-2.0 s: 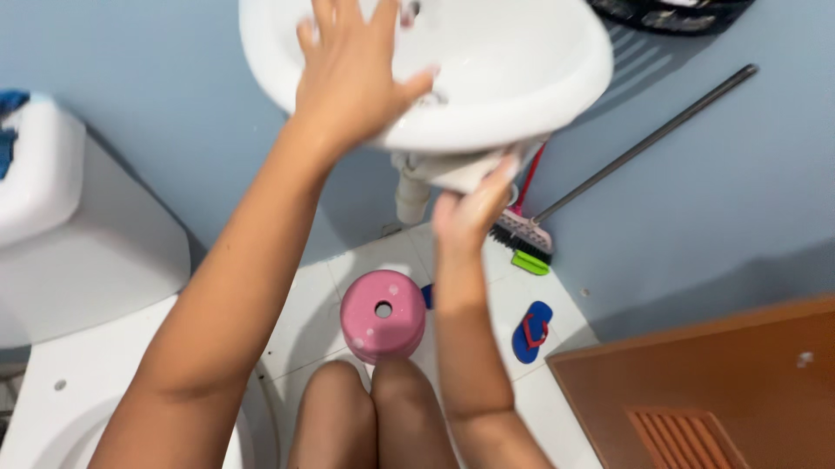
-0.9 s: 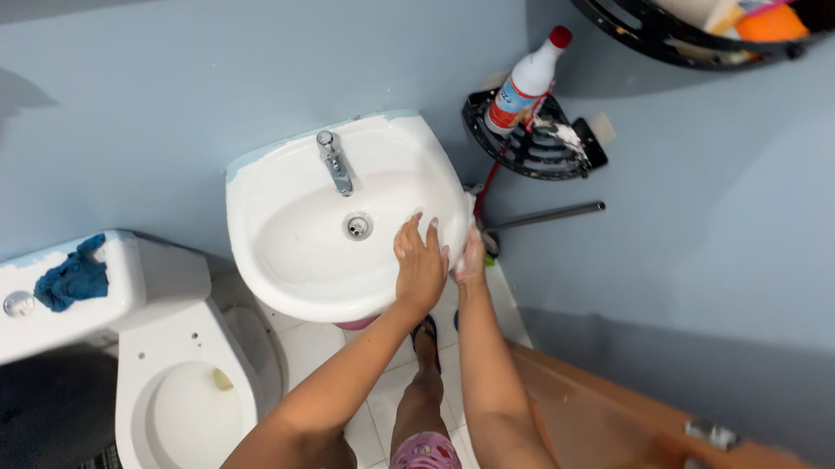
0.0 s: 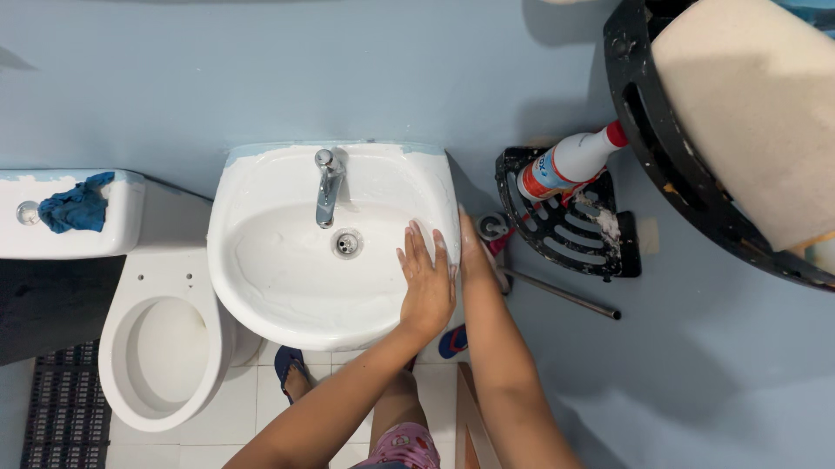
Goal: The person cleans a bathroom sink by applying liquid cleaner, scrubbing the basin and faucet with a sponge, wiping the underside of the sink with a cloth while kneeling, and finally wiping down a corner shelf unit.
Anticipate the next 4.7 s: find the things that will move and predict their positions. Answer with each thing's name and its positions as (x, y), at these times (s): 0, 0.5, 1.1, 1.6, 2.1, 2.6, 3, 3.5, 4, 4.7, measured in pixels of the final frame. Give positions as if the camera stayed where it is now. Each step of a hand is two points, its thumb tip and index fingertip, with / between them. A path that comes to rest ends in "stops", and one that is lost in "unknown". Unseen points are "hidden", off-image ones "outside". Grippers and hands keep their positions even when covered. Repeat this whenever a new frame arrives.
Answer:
white scrubbing sponge: hidden hidden hidden (440, 232) (257, 268) (339, 248) (366, 243) (393, 238) (397, 244) (407, 260)
left hand: (453, 270)/(434, 233) (456, 271)/(438, 233) (439, 274)/(436, 236) (316, 278)/(306, 256) (169, 255)/(165, 230) (185, 249)/(188, 224) (227, 267)/(230, 248) (247, 279)/(251, 257) (248, 283)/(252, 261) (247, 286)/(252, 265)
right hand: (454, 208)/(433, 211) (447, 248)/(426, 228) (460, 273)/(445, 256) (430, 257)/(409, 214) (248, 307)/(249, 259) (315, 268)/(340, 236) (351, 275)/(359, 241) (377, 268)/(388, 228) (377, 267)/(390, 226) (387, 280)/(395, 245)

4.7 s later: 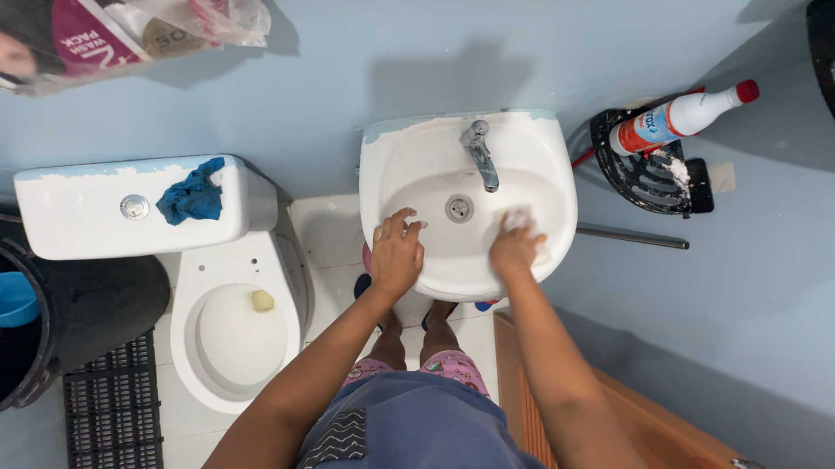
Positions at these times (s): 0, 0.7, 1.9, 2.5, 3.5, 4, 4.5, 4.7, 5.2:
white scrubbing sponge: (517, 220) (504, 200) (528, 140) (577, 63) (492, 56) (376, 93) (401, 108) (398, 42) (421, 118)
left hand: (416, 247)/(422, 227) (417, 246)/(424, 226) (420, 239)/(422, 219) (469, 192)/(455, 168) (442, 210)/(435, 186) (396, 234)/(390, 208) (397, 237)/(392, 214) (399, 237)/(395, 211) (408, 242)/(402, 218)
right hand: (498, 240)/(501, 208) (494, 230)/(490, 196) (512, 168)/(503, 131) (517, 80)/(552, 54) (477, 78)/(475, 52) (385, 117)/(362, 104) (392, 123)/(373, 112) (392, 86)/(368, 74) (426, 143)/(419, 139)

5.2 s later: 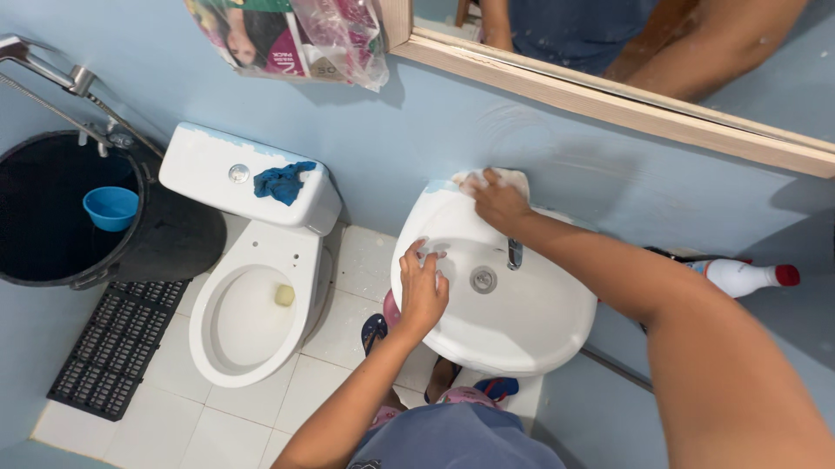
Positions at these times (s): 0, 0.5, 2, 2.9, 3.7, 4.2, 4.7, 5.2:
white scrubbing sponge: (491, 182) (528, 185) (663, 331) (625, 308) (565, 280) (549, 293) (551, 297) (492, 300)
white bleach bottle: (731, 276) (731, 276) (724, 258) (603, 232) (502, 174) (489, 178) stops
red bottle cap: (787, 275) (787, 275) hidden (667, 205) (541, 151) (525, 216) hidden hidden
red Surf detergent sachet: hidden hidden hidden (653, 261) (601, 225) (581, 225) (569, 224) (569, 224)
left hand: (439, 277)/(443, 254) (463, 282)/(467, 261) (756, 281)/(741, 234) (657, 223)/(652, 204) (537, 202)/(518, 150) (612, 240)/(620, 203) (415, 221)/(407, 205) (442, 251)/(443, 237)
right hand: (487, 204)/(482, 199) (522, 208)/(508, 198) (636, 332)/(663, 307) (634, 310)/(635, 280) (569, 283)/(581, 245) (563, 270)/(564, 241) (559, 297)/(550, 265) (481, 321)/(476, 301)

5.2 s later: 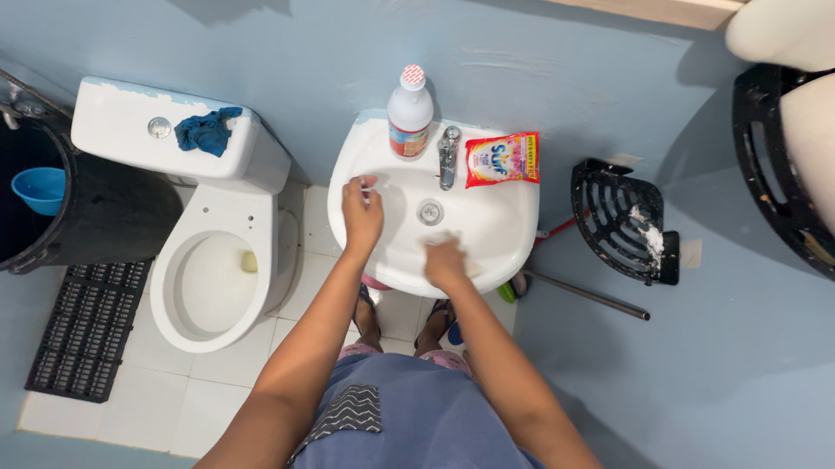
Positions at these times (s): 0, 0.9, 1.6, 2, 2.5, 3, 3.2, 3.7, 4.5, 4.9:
white scrubbing sponge: (440, 242) (369, 241) (167, 296) (140, 292) (147, 289) (159, 281) (170, 269) (164, 256) (187, 395) (231, 440)
blue plastic water dipper: (40, 190) (40, 190) (40, 190) (40, 190) (40, 190) (40, 190) (40, 190) (42, 165) outside (92, 257)
left hand: (372, 193)/(371, 179) (300, 211)/(305, 200) (81, 339)/(88, 328) outside outside (21, 208)/(30, 211) (21, 190)/(25, 197) (18, 182)/(13, 183) outside (15, 239)/(7, 226)
right hand: (430, 264)/(425, 245) (383, 257)/(368, 235) (186, 300)/(162, 291) (153, 297)/(139, 286) (154, 296)/(153, 283) (161, 289)/(163, 272) (170, 277)/(172, 258) (165, 261)/(168, 240) (187, 401)/(201, 377) (231, 448)/(246, 425)

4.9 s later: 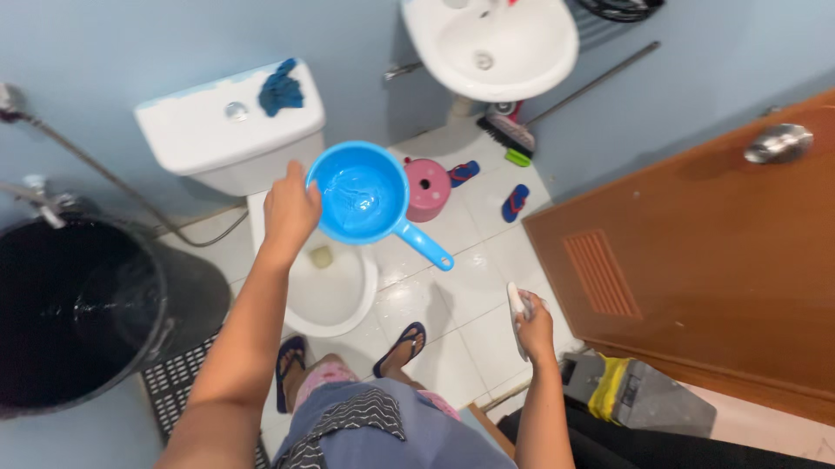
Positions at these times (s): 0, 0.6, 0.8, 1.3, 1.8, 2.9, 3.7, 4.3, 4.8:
white scrubbing sponge: (517, 310) (675, 162) (678, 102) (631, 54) (657, 56) (661, 20) (630, 34) (659, 12) (637, 18)
blue plastic water dipper: (357, 193) (551, 79) (541, 79) (555, 71) (621, 34) outside outside (649, 3) outside
left hand: (314, 186)/(303, 178) (538, 42)/(536, 33) (529, 42)/(528, 37) (540, 73)/(511, 66) (622, 69)/(623, 71) (719, 0)/(698, 1) (663, 57)/(653, 68) (604, 45)/(582, 56) (628, 29)/(609, 32)
right hand: (521, 316)/(521, 292) (670, 176)/(673, 151) (676, 118)/(677, 94) (642, 67)/(627, 48) (661, 51)/(645, 39) (651, 41)/(650, 19) (642, 40)/(636, 27) (646, 22)/(645, 7) (642, 21)/(637, 10)

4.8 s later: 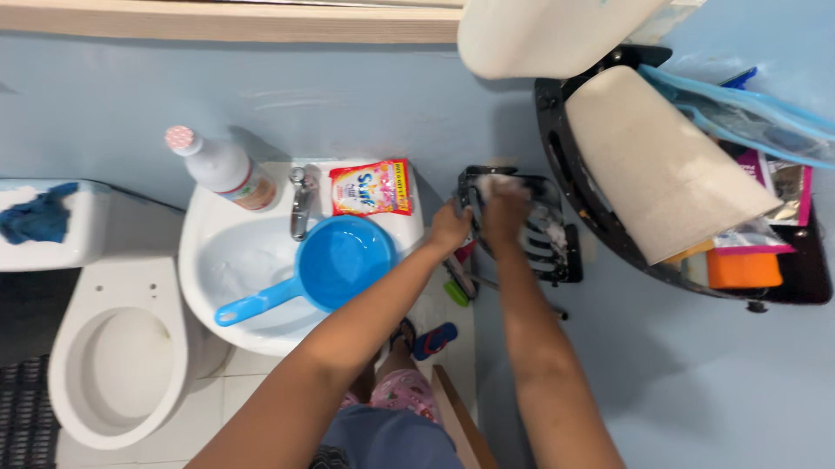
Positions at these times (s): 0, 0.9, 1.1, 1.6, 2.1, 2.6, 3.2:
white scrubbing sponge: (498, 189) (487, 178) (519, 187) (487, 173) (506, 176) (511, 175) (484, 206)
left hand: (469, 207)/(456, 197) (470, 203)/(457, 181) stops
right hand: (502, 196)/(503, 177) (487, 204)/(473, 180) (508, 208)/(508, 176) (483, 193)/(472, 170) (496, 193)/(493, 171) (502, 190)/(502, 164) (480, 224)/(477, 198)

